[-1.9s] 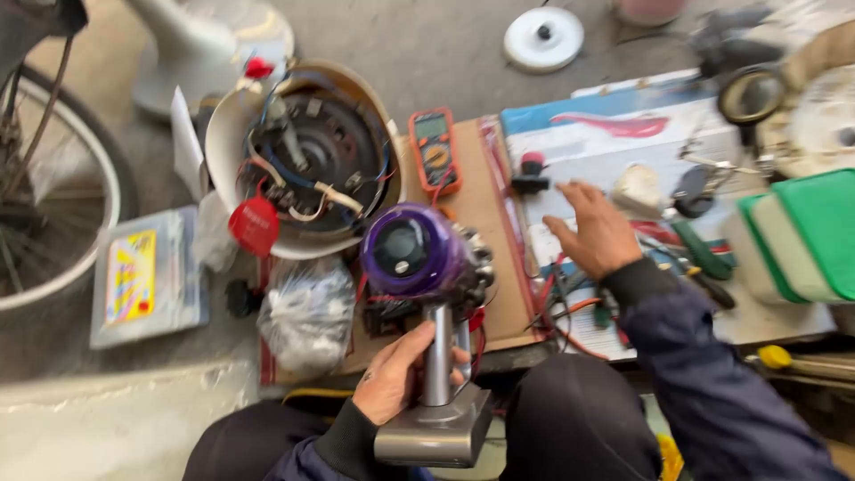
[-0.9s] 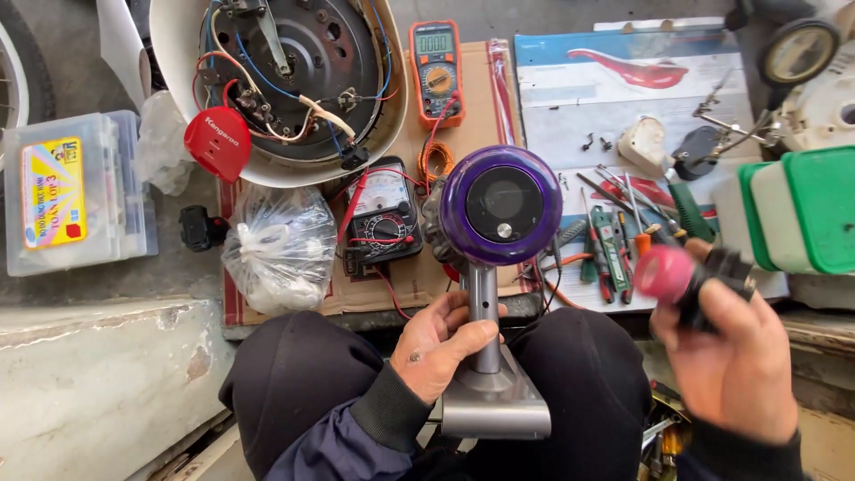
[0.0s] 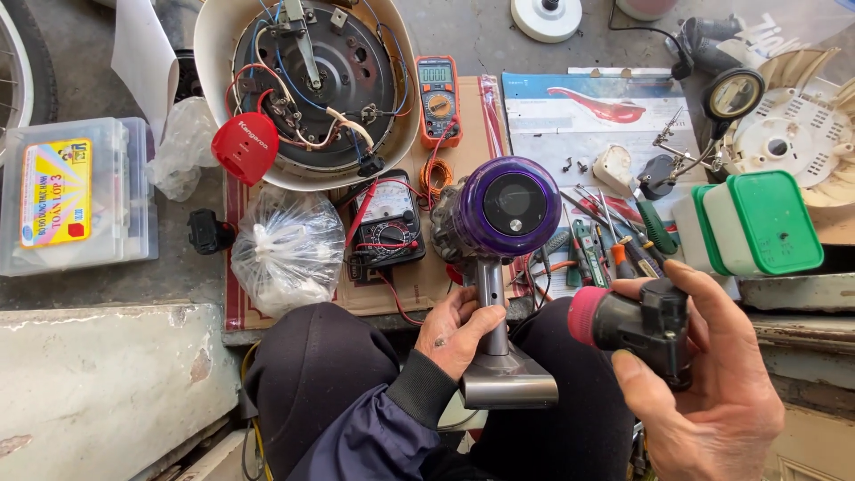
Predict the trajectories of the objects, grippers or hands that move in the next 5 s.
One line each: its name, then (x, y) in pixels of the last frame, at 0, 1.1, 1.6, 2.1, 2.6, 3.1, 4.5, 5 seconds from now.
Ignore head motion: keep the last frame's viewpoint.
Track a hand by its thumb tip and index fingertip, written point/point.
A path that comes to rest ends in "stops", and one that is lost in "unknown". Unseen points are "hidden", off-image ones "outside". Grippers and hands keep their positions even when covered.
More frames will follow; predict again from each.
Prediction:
purple and grey Dyson handheld vacuum: (497, 247) (465, 233) (466, 240) (471, 243) (480, 249) (486, 254) (437, 285) (435, 299)
black headlamp with pink rim: (635, 327) (643, 307) (615, 304) (598, 296) (566, 281) (566, 277) (647, 309) (653, 315)
left hand: (494, 314)/(493, 298) (469, 288)/(484, 289) (471, 295)/(484, 291) (481, 309)/(482, 287) (486, 316)/(491, 295) (490, 321)/(490, 294) (470, 367)/(457, 326) (463, 384)/(449, 342)
right hand: (622, 372)/(676, 269) (620, 351)/(676, 247) (616, 353)/(647, 240) (570, 342)/(603, 239) (543, 344)/(562, 226) (542, 337)/(559, 233) (630, 336)/(635, 259) (638, 348)/(650, 273)

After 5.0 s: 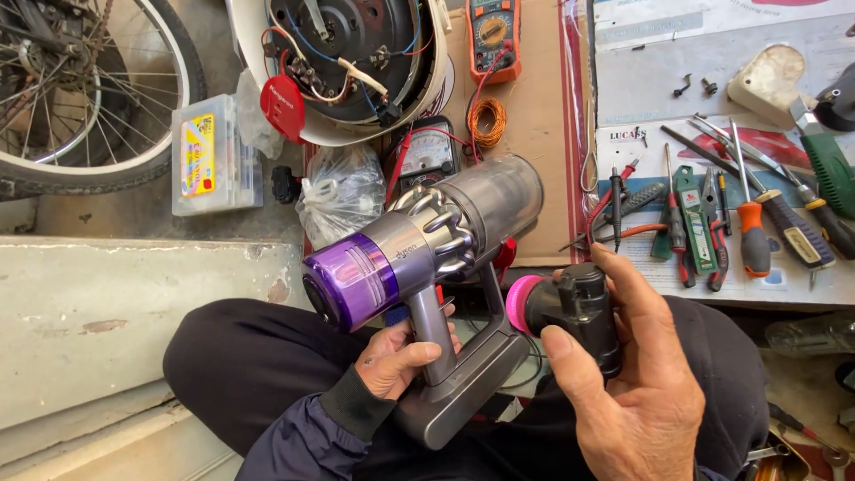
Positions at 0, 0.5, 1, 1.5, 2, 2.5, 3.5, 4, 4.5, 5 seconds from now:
purple and grey Dyson handheld vacuum: (427, 267) (475, 266) (482, 264) (487, 261) (474, 236) (483, 213) (494, 222) (484, 207) (472, 197) (519, 208)
black headlamp with pink rim: (566, 313) (605, 340) (534, 368) (492, 364) (452, 333) (385, 320) (434, 290) (672, 127) (604, 40) (583, 24)
screwdriver with orange and black handle: (748, 207) (748, 207) (748, 207) (748, 207) (748, 207) (748, 207) (748, 207) (748, 207) (723, 196) (701, 186)
left hand: (432, 352)/(448, 311) (472, 343)/(499, 305) (481, 341)/(490, 298) (483, 343)/(495, 307) (474, 319)/(484, 269) (477, 290)/(495, 243) (485, 302)/(498, 256) (491, 281)/(509, 244) (502, 260)/(505, 219) (511, 257)/(514, 231)
right hand: (553, 350)/(603, 257) (601, 372)/(670, 282) (552, 406)/(585, 320) (529, 397)/(566, 324) (527, 378)/(584, 309) (492, 374)/(541, 295) (537, 354)/(603, 270) (730, 174)/(823, 87) (597, 73)/(616, 23) (708, 210)/(733, 201)

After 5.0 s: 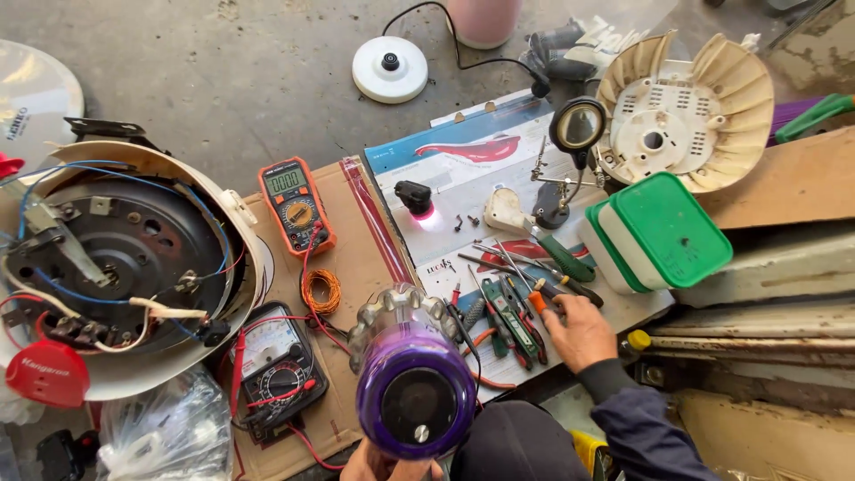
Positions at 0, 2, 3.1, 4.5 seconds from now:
purple and grey Dyson handheld vacuum: (412, 381) (430, 356) (385, 433) (385, 433)
black headlamp with pink rim: (414, 199) (507, 274) outside outside
screwdriver with orange and black handle: (536, 298) (569, 248) (679, 438) outside
left hand: (428, 449)/(414, 407) outside/(381, 411) outside outside/(263, 479)
right hand: (547, 315)/(558, 302) (540, 269)/(539, 253) outside/(742, 416) outside

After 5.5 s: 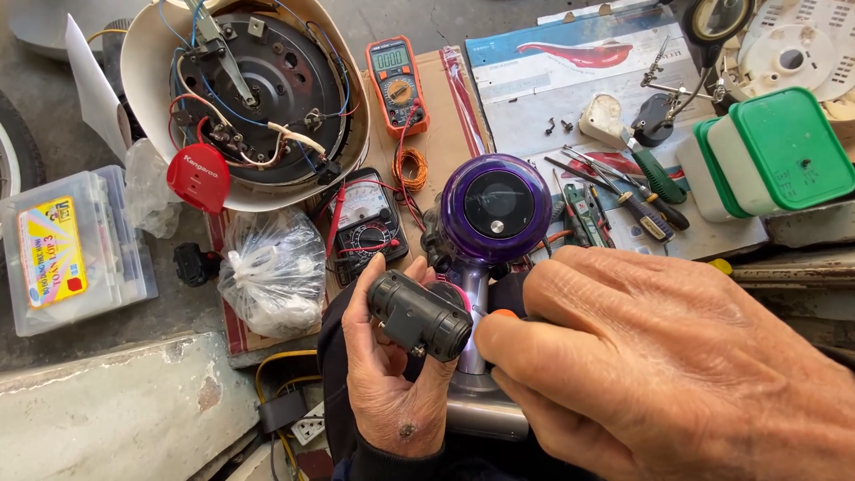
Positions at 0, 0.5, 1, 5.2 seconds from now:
screwdriver with orange and black handle: (502, 318) hidden hidden (528, 301)

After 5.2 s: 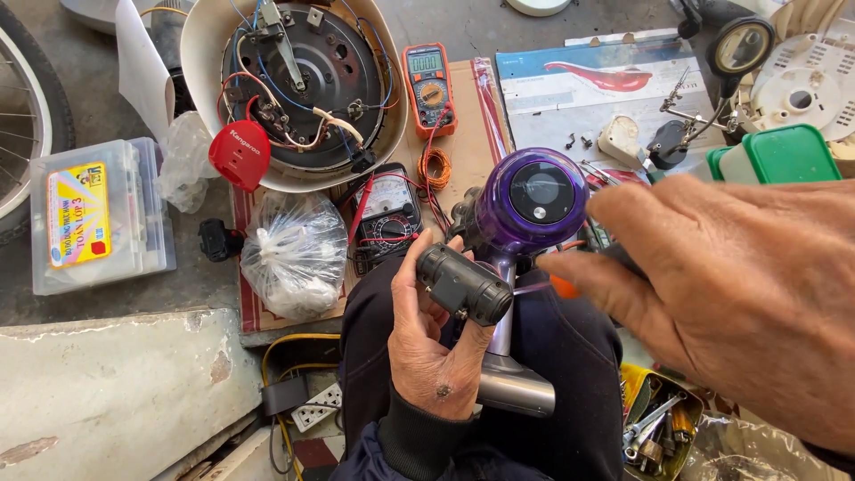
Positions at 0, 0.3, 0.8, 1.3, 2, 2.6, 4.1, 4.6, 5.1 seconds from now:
black headlamp with pink rim: (464, 285) (464, 287) (461, 282) (460, 283) (461, 287) (465, 285) (453, 289) (482, 264) (461, 271)
screwdriver with orange and black handle: (564, 283) (552, 303) (560, 288) (565, 301) (570, 292) (577, 297) hidden hidden hidden
left hand: (503, 313)/(432, 236) (495, 319)/(427, 237) (488, 320)/(423, 236) (492, 318)/(425, 237) (496, 318)/(427, 239) (499, 320)/(429, 241) (483, 312)/(415, 246) (479, 253)/(468, 229) (494, 299)/(434, 228)
right hand: (579, 280)/(610, 252) (592, 334)/(569, 272) (590, 281)/(591, 239) (599, 277)/(577, 257) (597, 276)/(589, 248) (647, 324)/(589, 257) unknown

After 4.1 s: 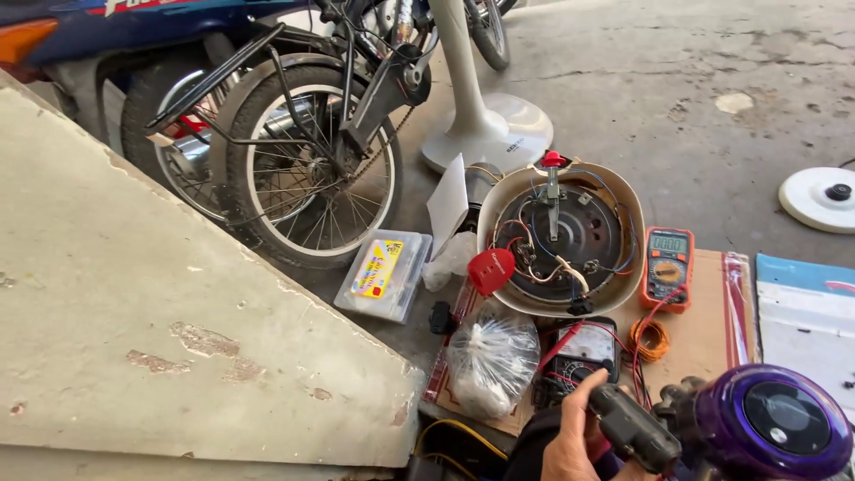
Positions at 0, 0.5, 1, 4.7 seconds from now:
black headlamp with pink rim: (633, 426) (661, 432) (643, 418) (520, 430)
left hand: (661, 461)/(607, 374) (660, 418)/(652, 389) (673, 462)/(626, 368) (475, 373)/(514, 385)

